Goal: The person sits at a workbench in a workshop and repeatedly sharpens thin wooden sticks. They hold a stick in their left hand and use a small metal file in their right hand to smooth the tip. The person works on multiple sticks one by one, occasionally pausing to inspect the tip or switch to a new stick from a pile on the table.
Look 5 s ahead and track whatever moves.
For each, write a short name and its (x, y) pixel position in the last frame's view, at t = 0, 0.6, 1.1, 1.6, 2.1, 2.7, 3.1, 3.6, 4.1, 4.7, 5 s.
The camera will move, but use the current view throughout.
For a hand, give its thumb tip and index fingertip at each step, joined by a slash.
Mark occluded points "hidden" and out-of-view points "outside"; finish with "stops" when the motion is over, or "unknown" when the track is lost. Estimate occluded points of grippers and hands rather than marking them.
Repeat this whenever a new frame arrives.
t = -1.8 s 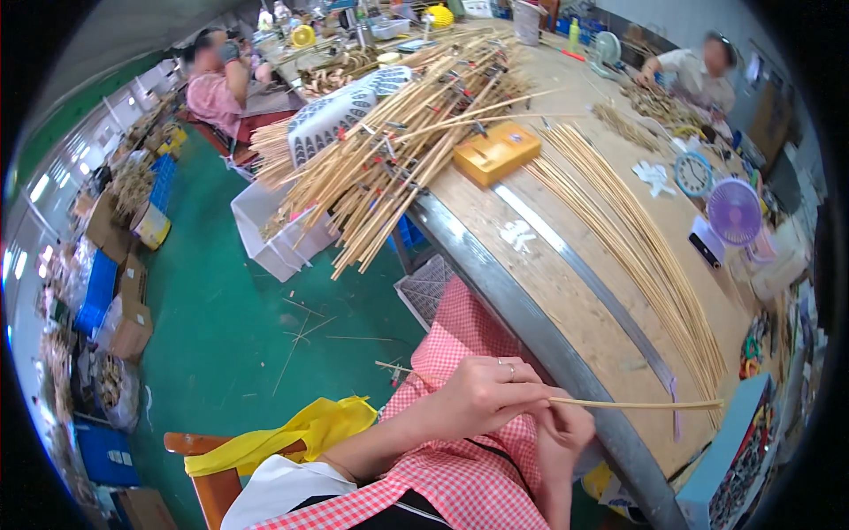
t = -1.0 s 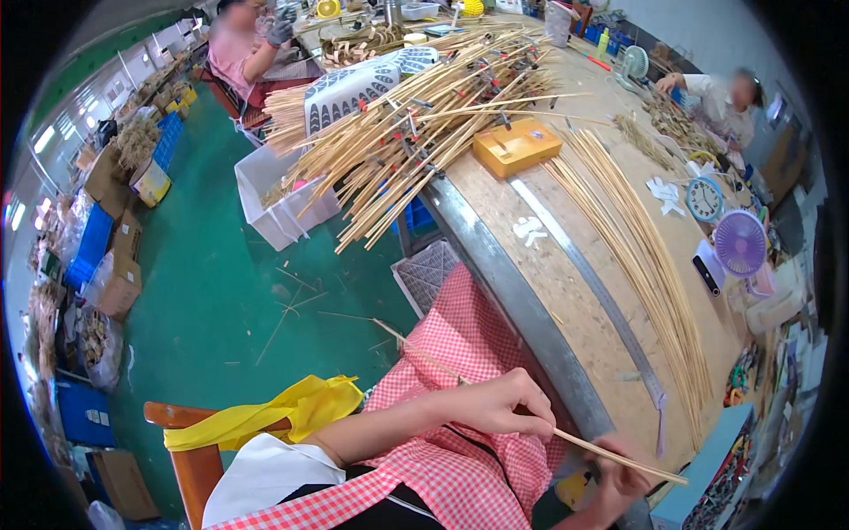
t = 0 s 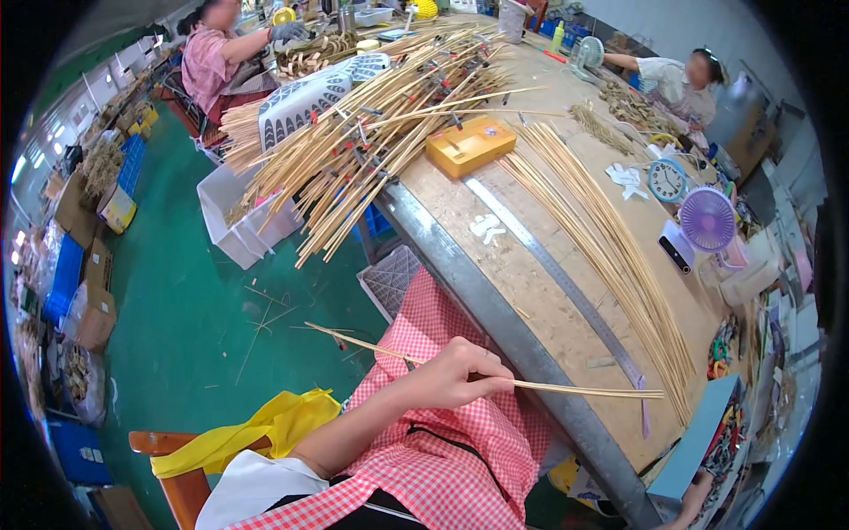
bundle of thin wooden sticks: (484, 379) (473, 370) (473, 362) (507, 378) (510, 384) (517, 401) (549, 386) (392, 216) (383, 109) hidden hidden
small metal clip: hidden hidden (587, 400) (528, 395) (528, 395) (557, 427) (607, 438) hidden hidden hidden hidden
left hand: (507, 387)/(508, 382) (506, 380)/(508, 373) (502, 369)/(502, 365) (508, 380)/(511, 377) (510, 386)/(513, 383) (516, 402)/(527, 391) (448, 323)/(453, 304) (379, 223)/(387, 213) (299, 126)/(304, 112) (436, 296)/(458, 278) (469, 343)/(487, 332)
right hand: (692, 476)/(699, 474) (727, 484)/(731, 480) (596, 406)/(600, 389) (526, 406)/(529, 389) (526, 404)/(527, 389) (583, 417)/(585, 415) (707, 481)/(704, 472) (703, 472)/(706, 457) (699, 465)/(699, 454) (669, 341)/(672, 337) (667, 337)/(670, 336)

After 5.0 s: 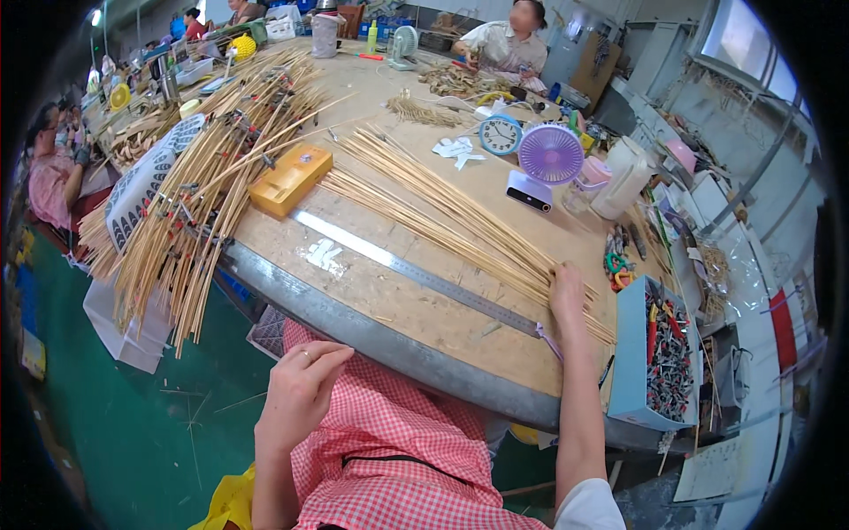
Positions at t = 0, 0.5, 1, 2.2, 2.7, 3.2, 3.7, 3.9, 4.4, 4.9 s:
bundle of thin wooden sticks: hidden hidden hidden (306, 313) (315, 314) (308, 318) (288, 316) (305, 342) (295, 335) (309, 330)
left hand: (338, 369)/(348, 353) (355, 375)/(365, 360) (364, 380)/(374, 359) (338, 351)/(349, 344) (339, 349)/(349, 342) (338, 350)/(347, 345) (340, 356)/(348, 347) (333, 358)/(341, 354) (337, 362)/(345, 357) (352, 363)/(362, 358)
right hand: (553, 275)/(556, 274) (565, 268)/(565, 266) (596, 310)/(596, 309) (433, 419)/(431, 417) (451, 406)/(451, 406) (445, 412)/(444, 410) (438, 424)/(436, 418) (467, 383)/(465, 377) (530, 287)/(532, 283) (562, 352)/(562, 350)

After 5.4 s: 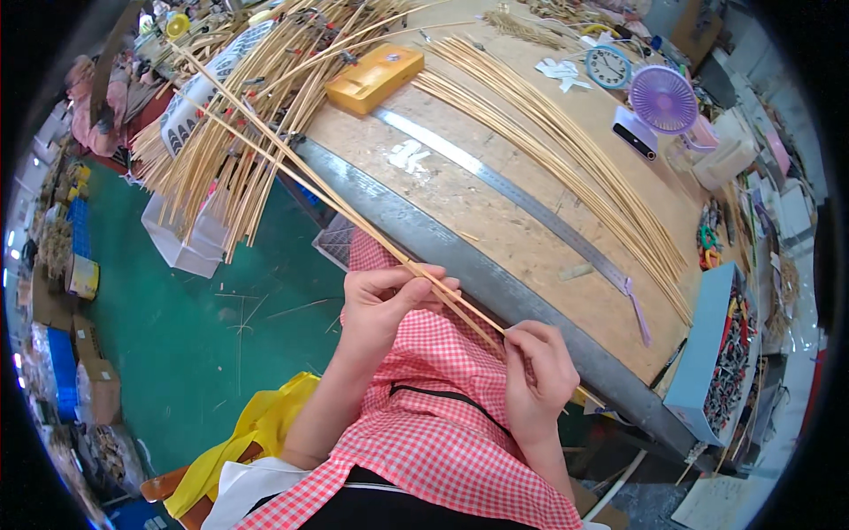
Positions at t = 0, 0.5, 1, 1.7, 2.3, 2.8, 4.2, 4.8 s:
bundle of thin wooden sticks: (345, 212) (354, 194) (509, 297) (688, 249) (671, 235) (630, 225) (577, 207) (596, 208)
small metal clip with dark tip: hidden hidden hidden hidden hidden hidden (565, 306) (557, 325)
left hand: (427, 278)/(440, 271) (431, 280)/(443, 279) (484, 329)/(496, 293) (552, 305)/(562, 291) (551, 301)/(562, 277) (491, 291)/(496, 289) (465, 297)/(472, 307) (470, 306)/(477, 312)
right hand: (512, 345)/(516, 333) (495, 360)/(495, 344) (519, 336)/(521, 331) (592, 279)/(594, 273) (581, 269)/(579, 270) (645, 298)/(643, 287) (575, 306)/(579, 295) (573, 332)/(571, 321)

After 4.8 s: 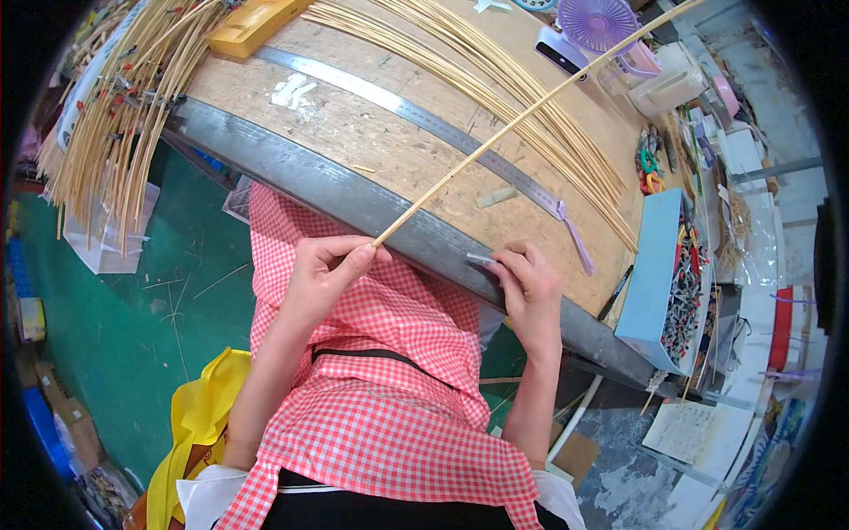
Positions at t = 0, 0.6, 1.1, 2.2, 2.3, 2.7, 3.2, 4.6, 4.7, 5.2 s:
bundle of thin wooden sticks: (515, 123) (567, 176) (572, 191) (568, 269) (551, 276) (510, 281) (492, 285) (410, 284) stops
small metal clip with dark tip: (482, 260) (471, 256) (465, 259) (416, 303) (375, 311) hidden hidden (244, 315) stops
left hand: (372, 251)/(383, 256) (396, 269)/(404, 273) (401, 275)/(408, 276) (383, 282)/(398, 255) (383, 286)/(396, 247) (394, 310)/(406, 286) (390, 302)/(398, 284) (404, 293)/(407, 282) stops
right hand: (501, 266)/(497, 254) (475, 268)/(468, 248) (468, 268)/(462, 253) (490, 275)/(486, 265) (443, 285)/(439, 273) (385, 313)/(377, 295) (514, 282)/(509, 274) (675, 300)/(680, 296) (673, 301)/(678, 297) (665, 300)/(669, 294)

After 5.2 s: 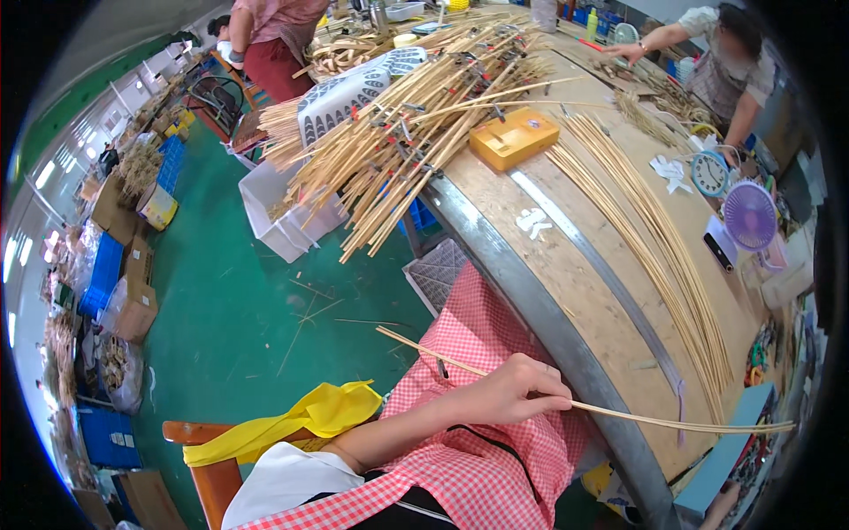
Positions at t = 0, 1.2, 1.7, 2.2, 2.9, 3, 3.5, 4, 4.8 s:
bundle of thin wooden sticks: (573, 404) (601, 393) (594, 400) (601, 411) (592, 424) (589, 421) (571, 418) (576, 437) (546, 390)
small metal clip with dark tip: (442, 367) (457, 366) (458, 368) (461, 381) (446, 376) (444, 376) (433, 372) hidden hidden
small metal clip with red tip: hidden (574, 408) (573, 406) (573, 421) hidden hidden hidden (575, 434) hidden
left hand: (566, 407)/(569, 400) (555, 389)/(559, 382) (560, 397)/(564, 391) (557, 402)/(561, 404) (560, 422)/(577, 409) (559, 420)/(572, 409) (546, 417)/(558, 409) (550, 428)/(549, 432) (549, 390)/(539, 394)
right hand: (723, 487)/(729, 482) (565, 419)/(568, 406) (562, 415)/(572, 404) (613, 412)/(610, 403) (532, 416)/(534, 411) (528, 416)/(531, 411) (619, 427)/(617, 422) (571, 439)/(575, 433) (709, 493)/(712, 491)

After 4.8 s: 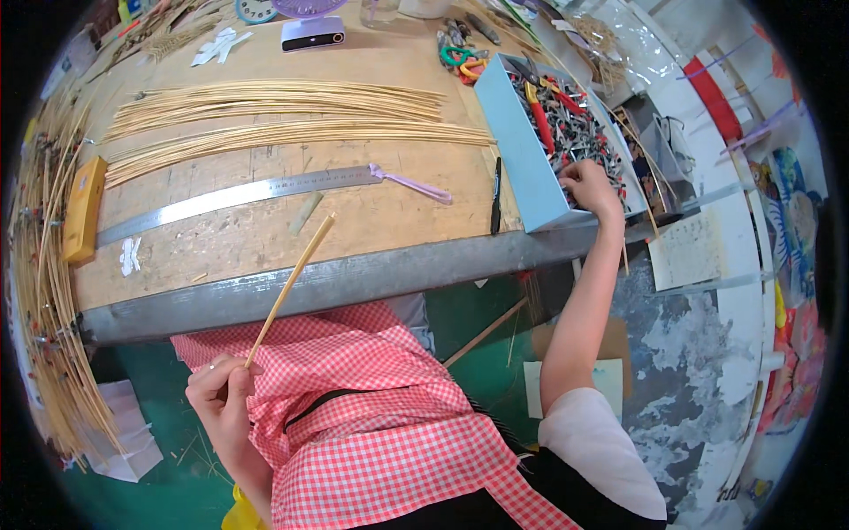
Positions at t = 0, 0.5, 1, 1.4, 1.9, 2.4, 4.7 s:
bundle of thin wooden sticks: (249, 362) (250, 360) (263, 344) (260, 353) (266, 350) (269, 350) (251, 331)
small metal clip with dark tip: hidden hidden (198, 454) (186, 460) (193, 455) (196, 458) (151, 429)
small metal clip with red tip: hidden hidden hidden (216, 421) (220, 419) hidden (259, 351)
small metal clip: hidden (593, 164) (394, 225) (349, 273) (297, 335) (300, 336) (397, 263)
left hand: (246, 362)/(254, 368) (248, 362)/(254, 365) (256, 356)/(260, 352) (263, 353)/(262, 347) (268, 351)/(267, 345) (270, 353)/(271, 346) unknown
right hand: (563, 181)/(565, 176) (596, 157)/(597, 159) (411, 228)/(409, 218) (369, 279)/(349, 265) (307, 340)/(293, 332) (310, 346)/(292, 329) (421, 227)/(401, 232)

